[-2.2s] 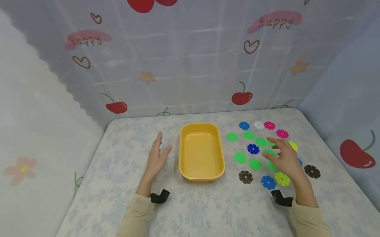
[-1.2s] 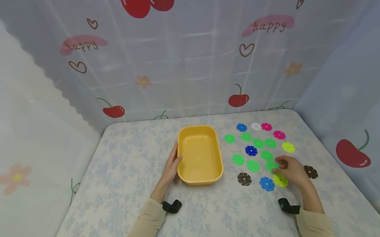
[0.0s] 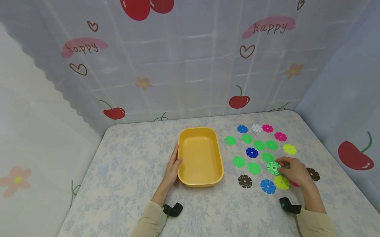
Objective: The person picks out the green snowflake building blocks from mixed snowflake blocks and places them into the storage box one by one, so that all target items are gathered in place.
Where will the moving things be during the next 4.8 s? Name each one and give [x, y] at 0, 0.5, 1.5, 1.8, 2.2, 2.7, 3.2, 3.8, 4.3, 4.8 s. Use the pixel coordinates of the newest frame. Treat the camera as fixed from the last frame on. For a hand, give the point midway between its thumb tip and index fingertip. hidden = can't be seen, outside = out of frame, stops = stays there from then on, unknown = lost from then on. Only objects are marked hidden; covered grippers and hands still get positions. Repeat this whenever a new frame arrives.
green snowflake block: [274, 168] [267, 156] [213, 136] [205, 138] [198, 138] [193, 143] stops
right hand: [278, 166] [272, 153] [218, 134] [211, 136] [204, 136] [198, 141] [196, 142] [196, 140] [220, 144] [251, 156]

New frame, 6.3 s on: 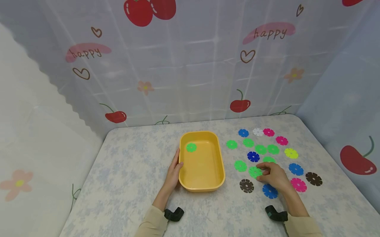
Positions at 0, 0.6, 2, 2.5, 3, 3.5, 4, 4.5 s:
green snowflake block: [255, 172] [256, 171] [218, 148] [202, 149] [194, 155] [192, 157] stops
right hand: [259, 173] [261, 171] [224, 146] [208, 148] [200, 153] [198, 156] stops

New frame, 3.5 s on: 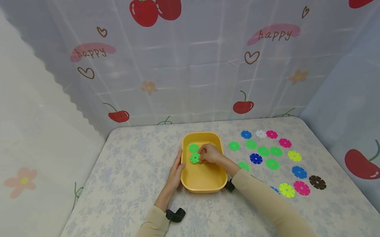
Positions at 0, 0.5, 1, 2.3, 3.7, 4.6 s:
right hand: [200, 156] [200, 156] [200, 156] [200, 156] [248, 163] [246, 168]

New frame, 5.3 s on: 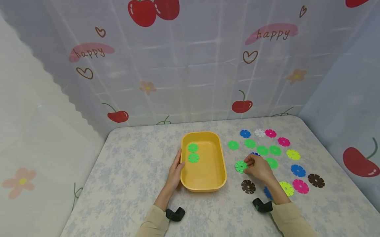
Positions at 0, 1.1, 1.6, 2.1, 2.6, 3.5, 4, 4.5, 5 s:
green snowflake block: [241, 167] [229, 149] [210, 152] [198, 158] [196, 167] stops
right hand: [246, 167] [234, 148] [216, 151] [203, 157] [201, 165] [200, 167] [199, 166] [199, 164] [206, 158]

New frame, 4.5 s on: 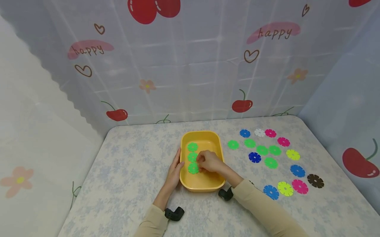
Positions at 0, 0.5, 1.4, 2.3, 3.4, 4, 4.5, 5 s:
green snowflake block: [271, 163] [271, 163] [271, 163] [271, 163] [272, 163] [271, 159] [257, 155] [235, 153]
right hand: [199, 163] [206, 158] [270, 152] [274, 162] [277, 162] [278, 159] [263, 154] [240, 152]

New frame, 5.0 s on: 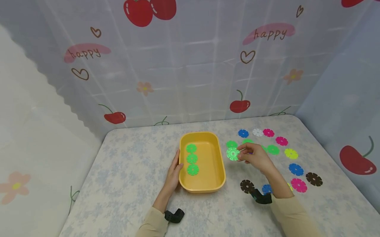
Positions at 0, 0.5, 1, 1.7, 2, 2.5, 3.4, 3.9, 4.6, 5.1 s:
green snowflake block: [233, 153] [209, 160] [197, 172] [195, 181] stops
right hand: [239, 152] [215, 158] [203, 169] [200, 180] [200, 180] [200, 180] [209, 166] [265, 142] [277, 146] [276, 149]

